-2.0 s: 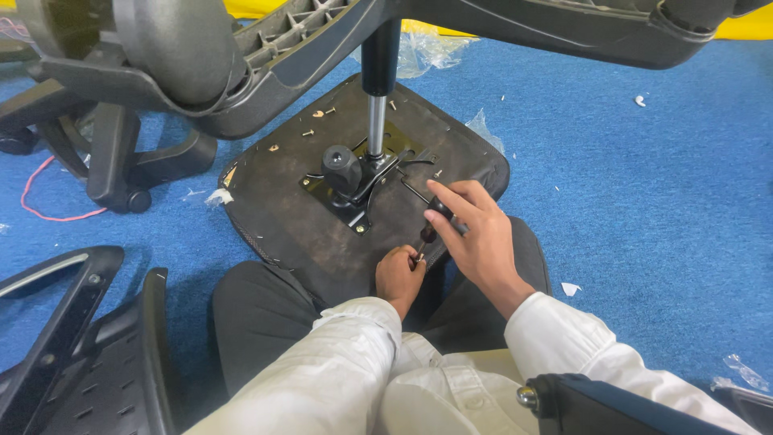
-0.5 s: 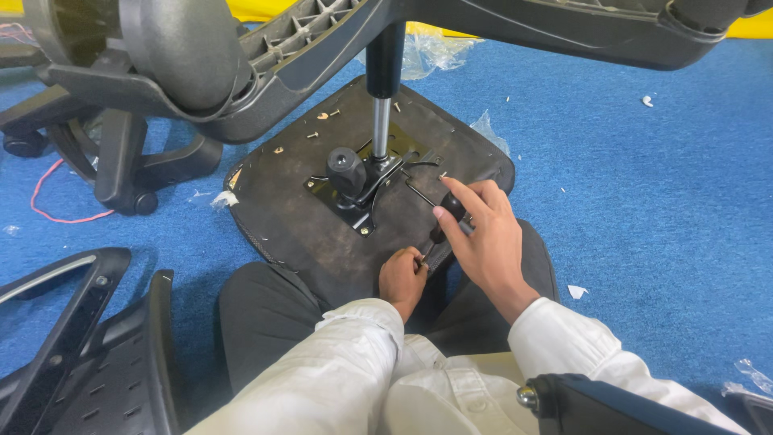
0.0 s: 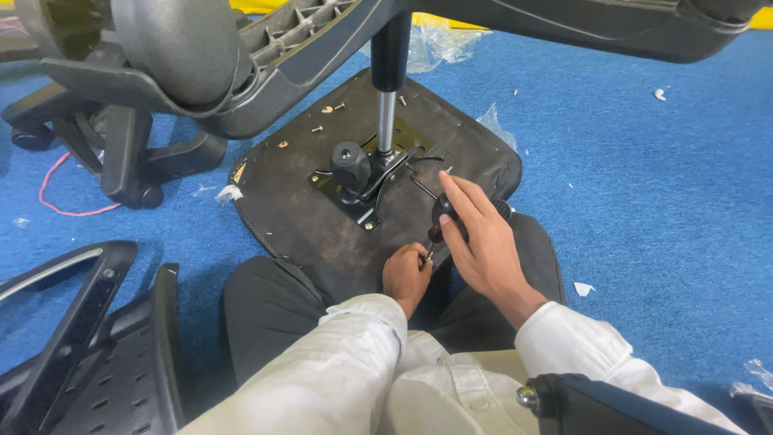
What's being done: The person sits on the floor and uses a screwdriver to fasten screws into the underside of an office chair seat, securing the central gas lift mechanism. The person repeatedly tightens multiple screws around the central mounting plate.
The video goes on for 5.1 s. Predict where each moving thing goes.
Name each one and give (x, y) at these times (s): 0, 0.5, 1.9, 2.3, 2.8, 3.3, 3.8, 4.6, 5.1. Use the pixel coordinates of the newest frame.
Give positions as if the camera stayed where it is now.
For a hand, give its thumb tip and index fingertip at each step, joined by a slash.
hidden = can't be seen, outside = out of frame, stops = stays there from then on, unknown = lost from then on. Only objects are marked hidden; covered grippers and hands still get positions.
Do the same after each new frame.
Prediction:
right hand: (439, 220)/(441, 178) (436, 224)/(439, 182) (442, 212)/(441, 182) (440, 218)/(439, 186) (437, 218)/(429, 184) (438, 213)/(439, 184) (434, 217)/(436, 189) (433, 222)/(441, 201) (439, 221)/(436, 186)

